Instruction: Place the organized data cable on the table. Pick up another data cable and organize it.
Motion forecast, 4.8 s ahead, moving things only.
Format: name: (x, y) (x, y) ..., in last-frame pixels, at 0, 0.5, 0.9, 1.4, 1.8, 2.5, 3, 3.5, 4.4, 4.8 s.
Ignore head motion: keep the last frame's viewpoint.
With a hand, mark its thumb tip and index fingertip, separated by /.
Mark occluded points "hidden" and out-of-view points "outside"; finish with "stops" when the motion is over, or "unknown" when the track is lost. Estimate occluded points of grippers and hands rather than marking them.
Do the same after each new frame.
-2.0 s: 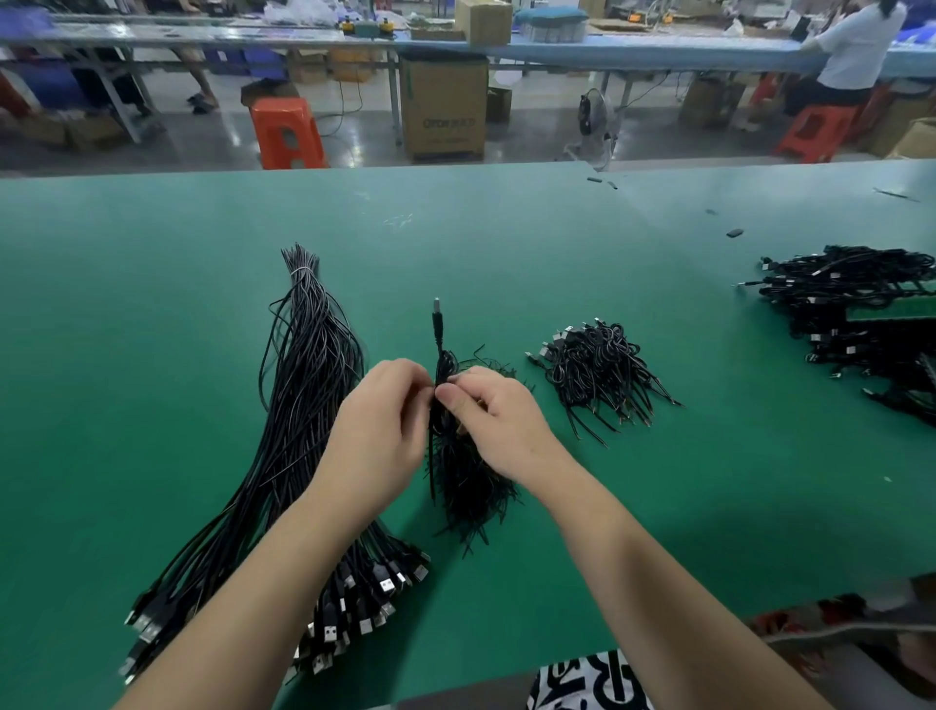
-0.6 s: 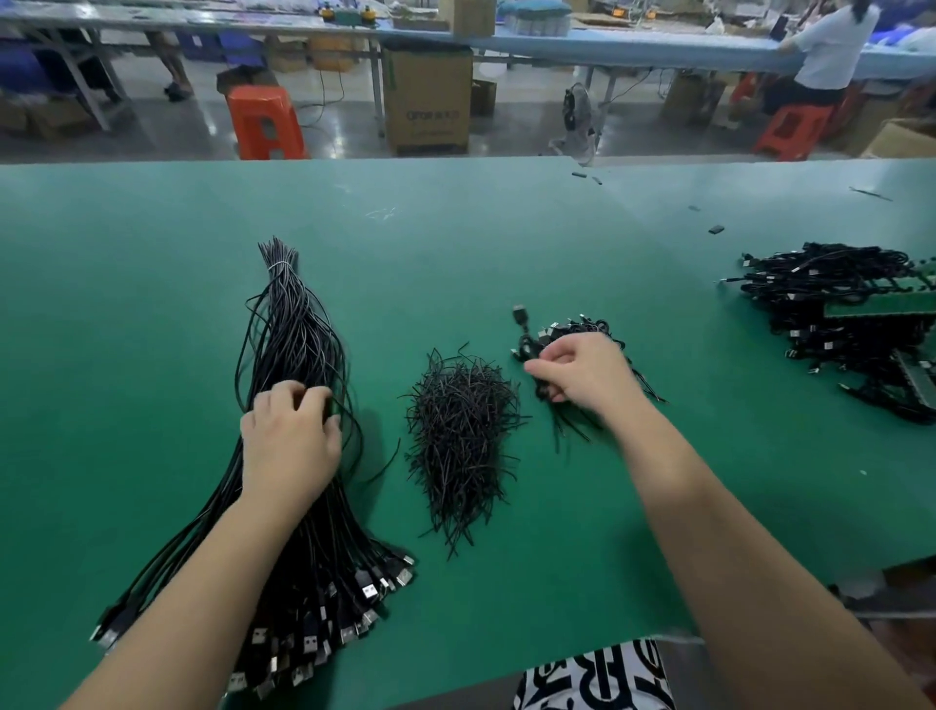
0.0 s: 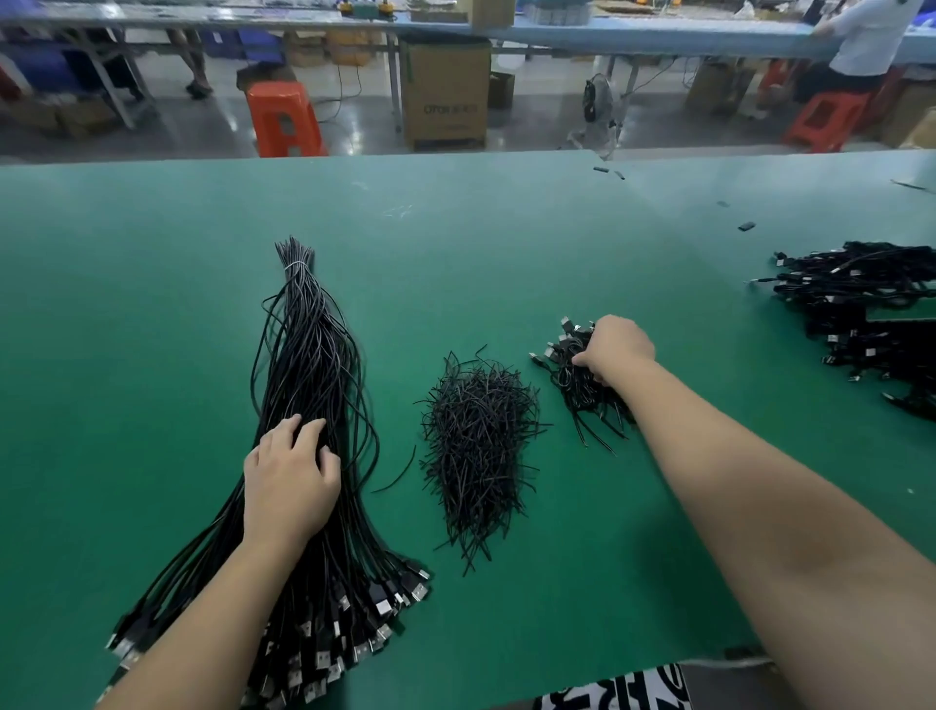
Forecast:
black USB data cable: hidden hidden hidden (349, 462) (364, 413) (402, 410) (411, 401) (436, 407) (350, 433) (296, 469)
left hand: (321, 454)/(315, 425) (318, 445)/(318, 423) (306, 440)/(310, 431) (300, 434)/(308, 430) (314, 447)/(311, 437) (321, 452)/(300, 420) (373, 398)/(385, 375) (375, 488)/(352, 516) (226, 226)/(261, 255) (231, 288)/(262, 298)
right hand: (572, 358)/(598, 360) (489, 338)/(495, 337) (349, 486)/(333, 464) (358, 480)/(353, 467) (372, 405)/(374, 423) (378, 385)/(360, 415) (405, 370)/(369, 426) (540, 288)/(511, 297) (365, 488)/(364, 511) (339, 595)/(331, 548)

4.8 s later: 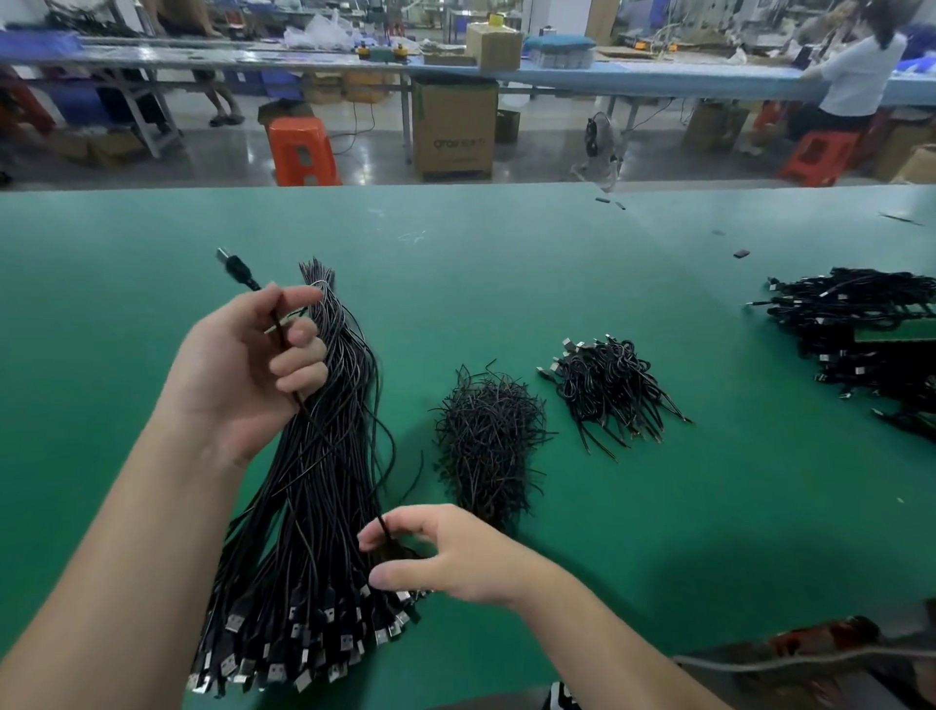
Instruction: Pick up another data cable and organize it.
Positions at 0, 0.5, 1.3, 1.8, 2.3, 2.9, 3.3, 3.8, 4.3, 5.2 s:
black USB data cable: (333, 454) (413, 371) (438, 418) (436, 409) (460, 433) (419, 411) (445, 404) (443, 400) (430, 408) (455, 412)
left hand: (286, 295)/(315, 303) (405, 318)/(461, 316) (428, 407)/(442, 469) (426, 363)/(450, 359) (446, 449)/(444, 501) (382, 313)/(427, 320) (428, 403)/(436, 443) (440, 360)/(466, 367) (444, 351)/(467, 387) (466, 383)/(437, 407)
right hand: (367, 571)/(358, 532) (403, 382)/(392, 424) (452, 402)/(465, 431) (438, 405)/(446, 451) (475, 419)/(490, 447) (444, 420)/(465, 466) (461, 391)/(463, 419) (441, 415)/(436, 444) (419, 438)/(422, 418) (468, 426)/(459, 405)

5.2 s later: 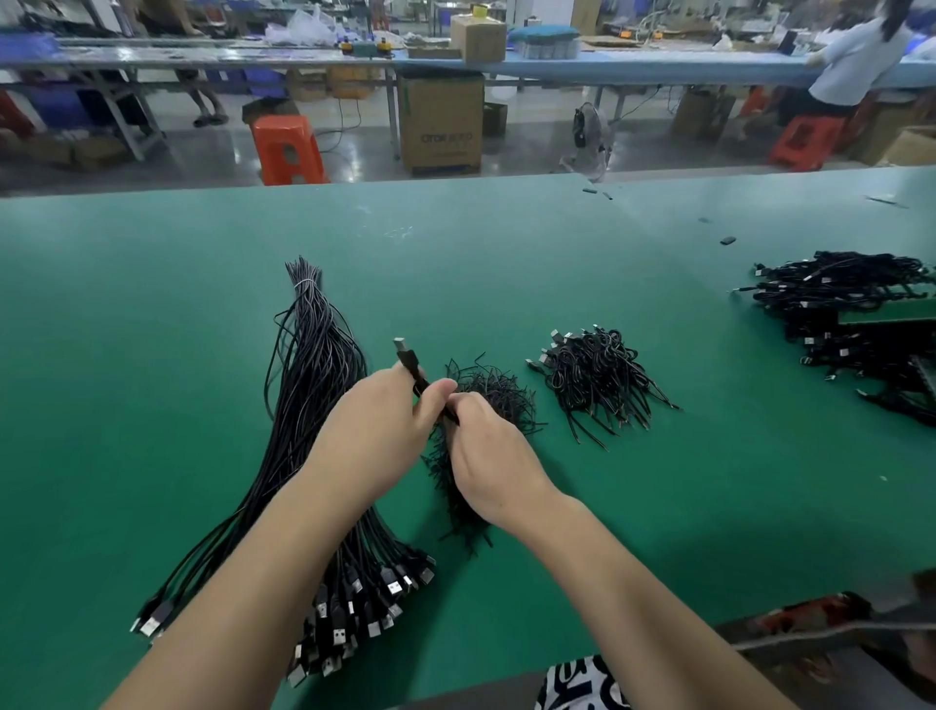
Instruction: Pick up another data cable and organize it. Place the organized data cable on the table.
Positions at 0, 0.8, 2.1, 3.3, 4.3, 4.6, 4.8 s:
black USB data cable: (440, 405) (430, 413) (489, 393) (459, 397) (435, 441) (442, 439) (442, 437)
black twist tie: hidden hidden (406, 452) (448, 405) (435, 434) hidden hidden
left hand: (448, 376)/(422, 401) (434, 399)/(430, 409) (394, 438)/(391, 439) (425, 409)/(428, 413) (433, 417)/(434, 421) (451, 408)/(435, 427) (436, 415)/(438, 422)
right hand: (454, 419)/(444, 398) (424, 421)/(411, 444) (489, 402)/(483, 431) (462, 400)/(445, 425) (425, 448)/(445, 459) (436, 435)/(448, 433) (435, 437)/(448, 435)

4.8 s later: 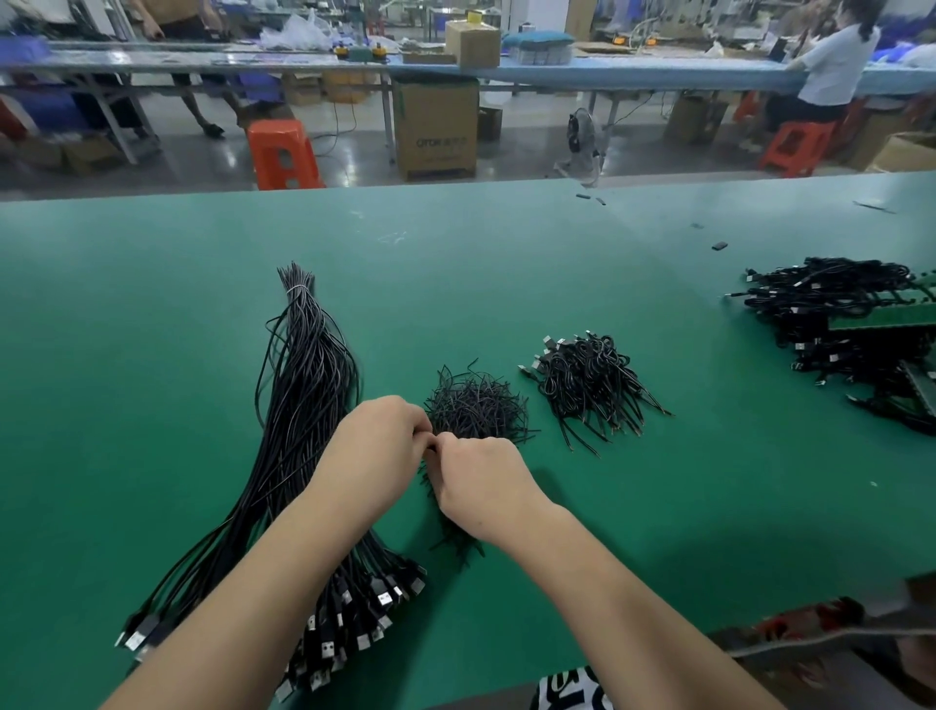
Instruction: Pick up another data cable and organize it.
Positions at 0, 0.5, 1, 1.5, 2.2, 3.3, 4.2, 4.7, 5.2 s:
black USB data cable: (433, 447) (432, 443) (432, 441) (433, 398) (435, 406) (445, 415) (438, 411) (441, 417) (440, 419)
black twist tie: hidden hidden hidden (414, 402) (429, 403) (436, 400) (421, 404) (435, 405) (436, 418)
left hand: (427, 424)/(429, 431) (418, 426)/(418, 429) (422, 430)/(413, 429) (415, 404)/(414, 420) (420, 414)/(421, 407) (425, 408)/(426, 411) (410, 399)/(413, 408) (402, 419)/(418, 413) (416, 405)/(431, 390)
right hand: (425, 446)/(439, 444) (457, 505)/(457, 485) (434, 452)/(438, 450) (419, 411)/(412, 387) (429, 396)/(429, 427) (435, 390)/(429, 421) (434, 426)/(416, 391) (430, 389)/(425, 429) (435, 415)/(421, 438)

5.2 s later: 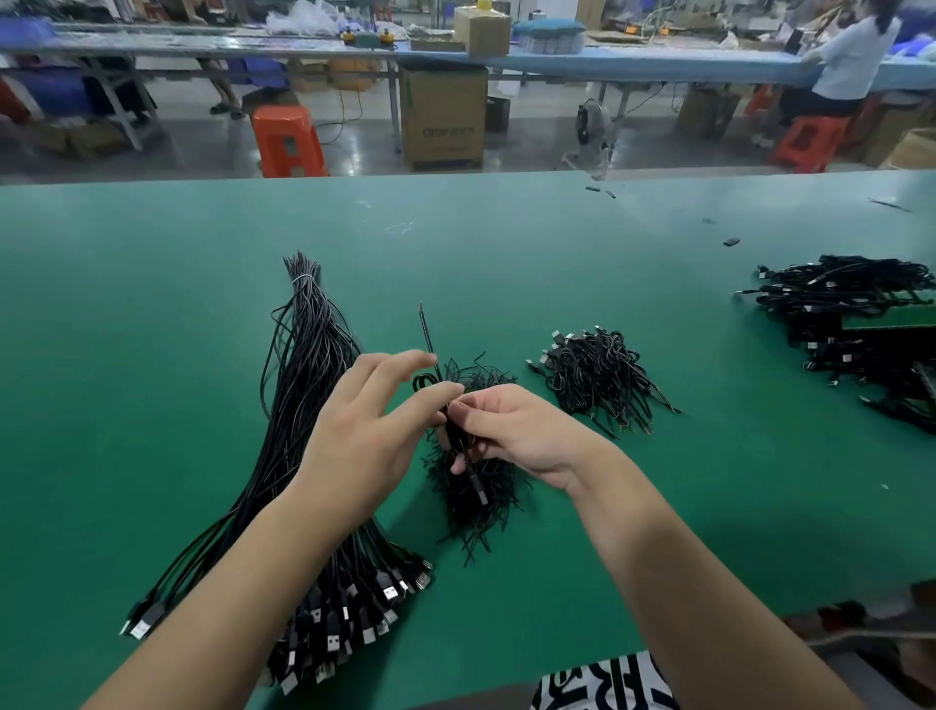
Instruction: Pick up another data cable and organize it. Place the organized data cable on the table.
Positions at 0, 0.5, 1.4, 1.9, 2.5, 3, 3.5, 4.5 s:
black USB data cable: (450, 414) (455, 406) (509, 381) (586, 361) hidden hidden hidden hidden
black USB data cable: hidden hidden hidden hidden hidden hidden (363, 486) (386, 386)
left hand: (426, 399)/(442, 385) (439, 405)/(443, 390) (398, 395)/(391, 375) (347, 449)/(334, 414) (336, 438)/(334, 417) (324, 438)/(334, 422) (342, 435)/(335, 423) (345, 455)/(335, 415)
right hand: (444, 409)/(431, 433) (482, 375)/(442, 415) (499, 382)/(504, 370) (586, 354)/(604, 360) (479, 358)/(477, 360) (385, 491)/(368, 480) (377, 507)/(367, 498) (375, 382)/(353, 384)

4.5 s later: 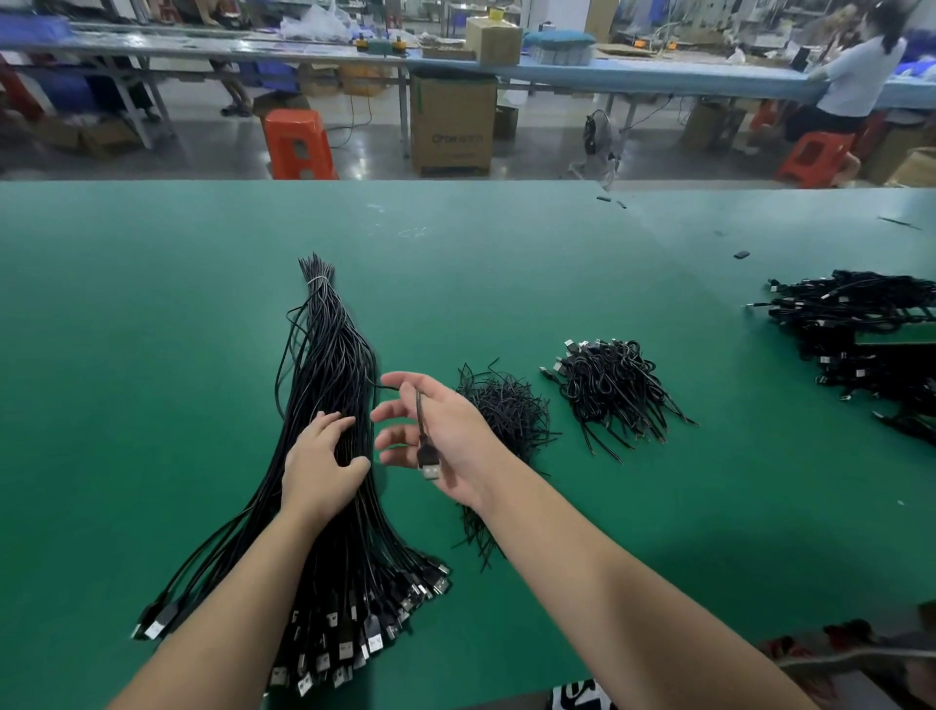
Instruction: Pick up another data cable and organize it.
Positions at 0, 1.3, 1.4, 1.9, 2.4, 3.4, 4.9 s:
black USB data cable: (409, 389) (438, 447) (439, 455) (481, 441) (458, 454) (426, 458) (409, 425)
left hand: (361, 457)/(351, 417) (383, 409)/(362, 355) (421, 399)/(424, 362) (455, 516)/(440, 482) (464, 396)/(497, 411) (422, 377)/(458, 444) (382, 363)/(429, 368)
right hand: (399, 385)/(377, 387) (462, 391)/(477, 499) (458, 391)/(475, 499) (533, 337)/(512, 365) (446, 428)/(435, 434) (430, 441)/(453, 480) (423, 448)/(440, 485)

